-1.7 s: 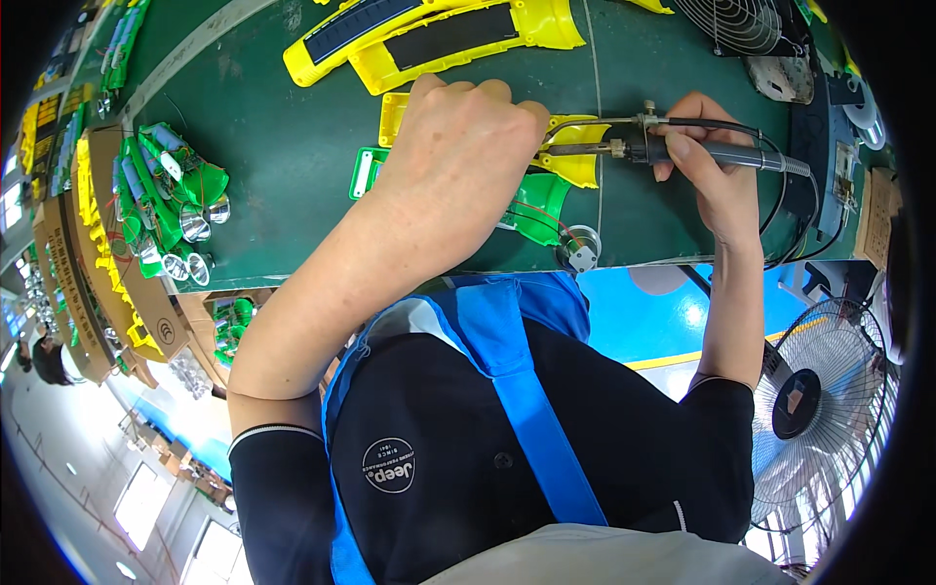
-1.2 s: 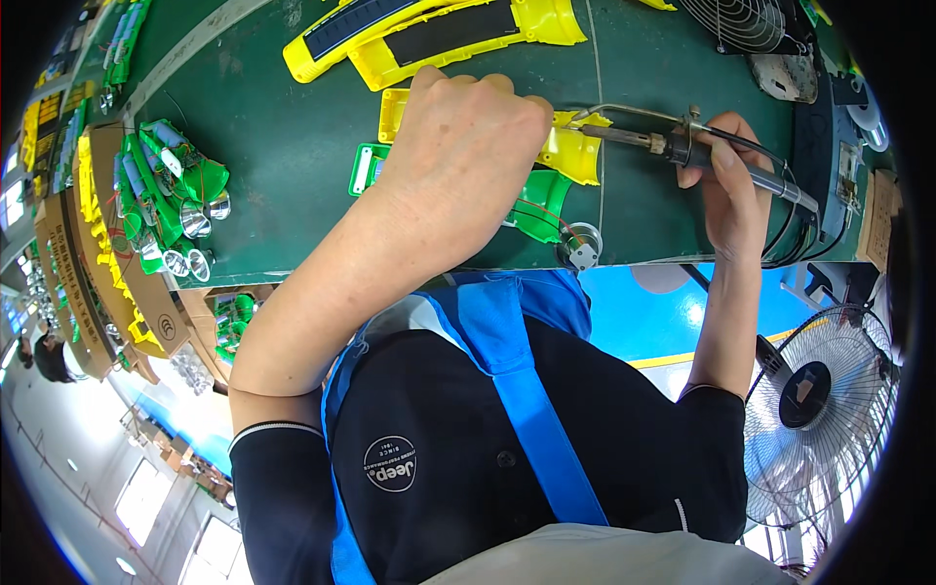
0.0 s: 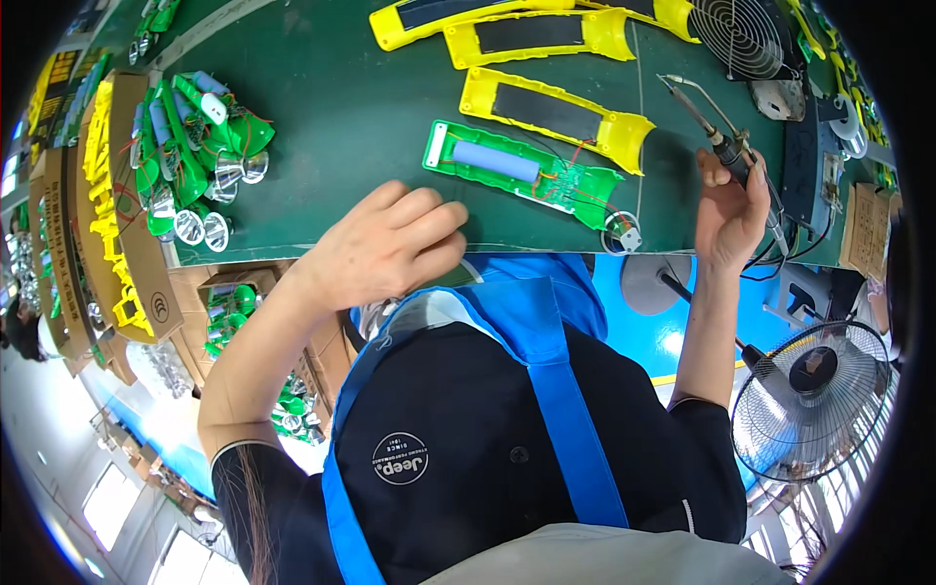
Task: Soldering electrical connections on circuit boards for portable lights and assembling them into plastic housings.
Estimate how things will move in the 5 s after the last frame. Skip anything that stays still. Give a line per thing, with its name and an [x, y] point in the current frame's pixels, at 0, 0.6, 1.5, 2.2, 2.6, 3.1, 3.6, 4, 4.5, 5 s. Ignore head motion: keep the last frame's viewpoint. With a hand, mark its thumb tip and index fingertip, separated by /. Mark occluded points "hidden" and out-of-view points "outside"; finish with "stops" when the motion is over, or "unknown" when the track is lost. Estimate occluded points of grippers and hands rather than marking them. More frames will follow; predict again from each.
soldering iron with solder feed tube: [730, 155] [693, 180] [667, 199] [715, 112] [683, 90] [687, 86] [694, 74] [675, 92] [737, 111] [714, 240]
yellow housing cover with solar panel: [553, 116] [553, 116] [553, 116] [563, 125] [527, 168] outside outside outside hidden hidden
green housing with circuit board, battery and reflector: [526, 174] [526, 174] [526, 174] [526, 174] [557, 202] outside outside hidden hidden hidden
yellow housing cover with solar panel: [538, 35] [538, 35] [538, 35] [538, 35] [543, 50] [555, 47] [565, 48] [554, 58] stops
green housing with circuit board, battery and reflector: hidden hidden hidden hidden hidden outside outside outside [513, 136] [518, 157]
left hand: [424, 263]/[451, 237] [521, 193]/[532, 190] [532, 190]/[530, 186] [550, 107]/[542, 78] [453, 182]/[494, 140] outside outside outside [510, 145]/[496, 116] [558, 161]/[561, 146]
right hand: [761, 170]/[736, 148] [713, 170]/[688, 168] [679, 188]/[670, 180] [699, 91]/[718, 58] [655, 72]/[681, 43] [667, 88]/[687, 58] [684, 123]/[704, 75] [650, 122]/[669, 76] [723, 117]/[754, 97] [743, 247]/[728, 227]

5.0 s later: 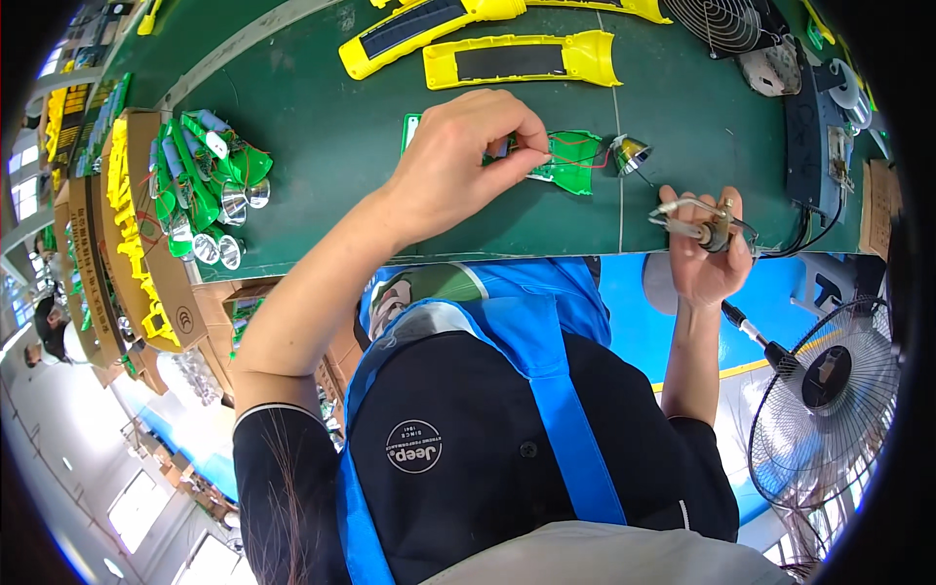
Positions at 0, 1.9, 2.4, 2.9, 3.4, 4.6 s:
soldering iron with solder feed tube: [709, 234] [681, 203] [718, 108] [669, 107] [669, 117] [648, 130]
yellow housing cover with solar panel: [519, 61] [519, 61] [519, 61] [546, 81] [558, 114] [558, 114]
right hand: [741, 240]/[726, 219] [701, 214]/[695, 191] [722, 148]/[734, 108] [638, 104]/[660, 69] [678, 112]/[673, 101] [649, 116]/[649, 114]

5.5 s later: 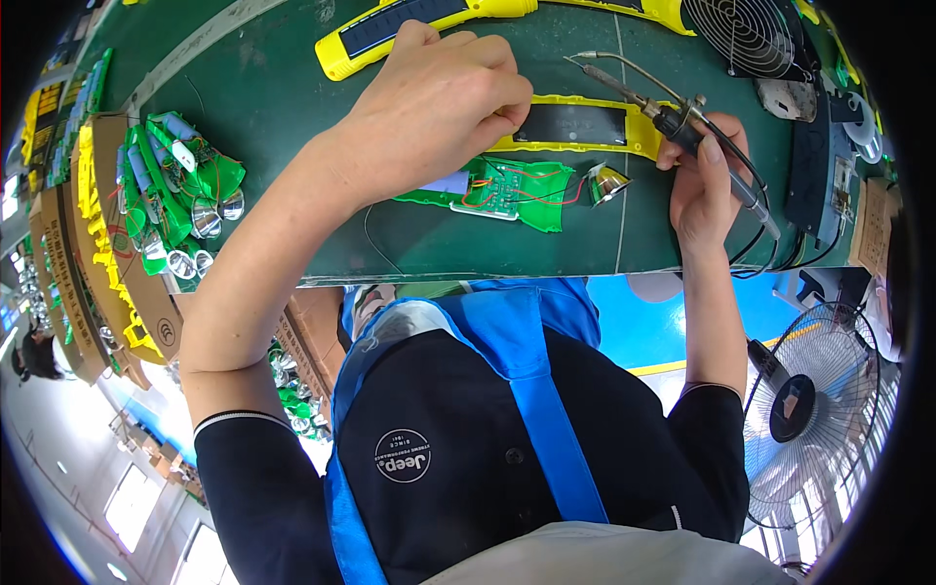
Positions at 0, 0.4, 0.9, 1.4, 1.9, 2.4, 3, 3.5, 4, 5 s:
soldering iron with solder feed tube: [683, 135] [708, 109] [659, 105] [696, 146] [679, 151] [711, 163] [711, 150] [718, 159] [674, 173] [666, 187]
yellow housing cover with solar panel: [570, 124] [592, 123] [560, 130] [548, 129] stops
left hand: [501, 117]/[499, 116] [529, 173]/[526, 164] [552, 155]/[552, 150] [533, 135]/[528, 130] [534, 132]/[526, 131] [537, 129]/[528, 132] [512, 135]/[526, 124] [411, 213]/[415, 204] [476, 190]/[486, 184] [469, 182]/[478, 180]
right hand: [709, 142]/[692, 122] [729, 120]/[718, 95] [696, 127]/[673, 92] [714, 134]/[694, 130] [685, 140]/[679, 133] [732, 161]/[710, 148] [742, 157]/[715, 137] [746, 170]/[723, 147] [695, 161]/[674, 157] [684, 178]/[669, 167]

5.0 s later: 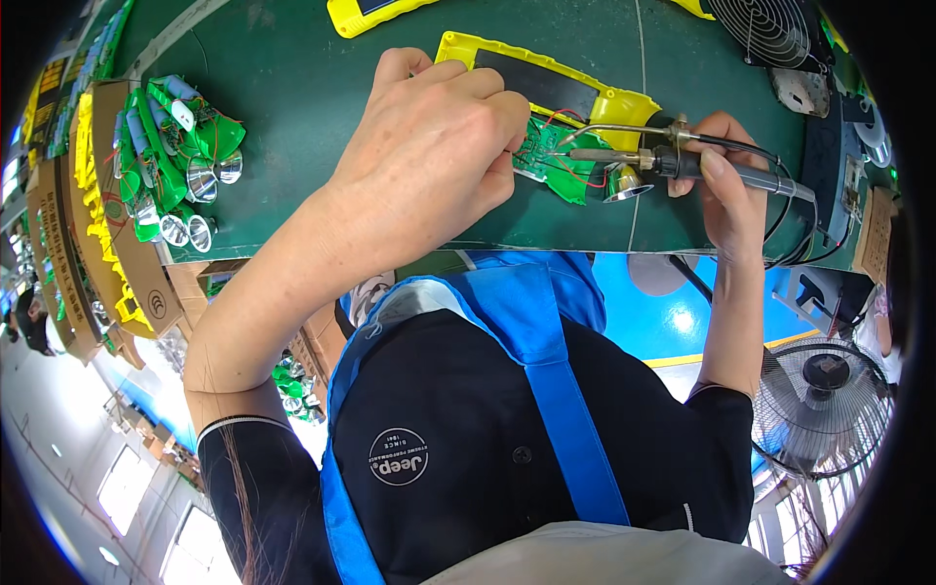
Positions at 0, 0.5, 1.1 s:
soldering iron with solder feed tube: [683, 164] [747, 134] [769, 158]
yellow housing cover with solar panel: [544, 88] [551, 84] outside
green housing with circuit board, battery and reflector: [538, 154] [538, 154] [503, 30]
left hand: [480, 144]/[491, 142] [513, 54]/[516, 34] [399, 75]/[373, 17]
right hand: [702, 155]/[686, 145] [784, 151]/[754, 120] [790, 175]/[776, 153]

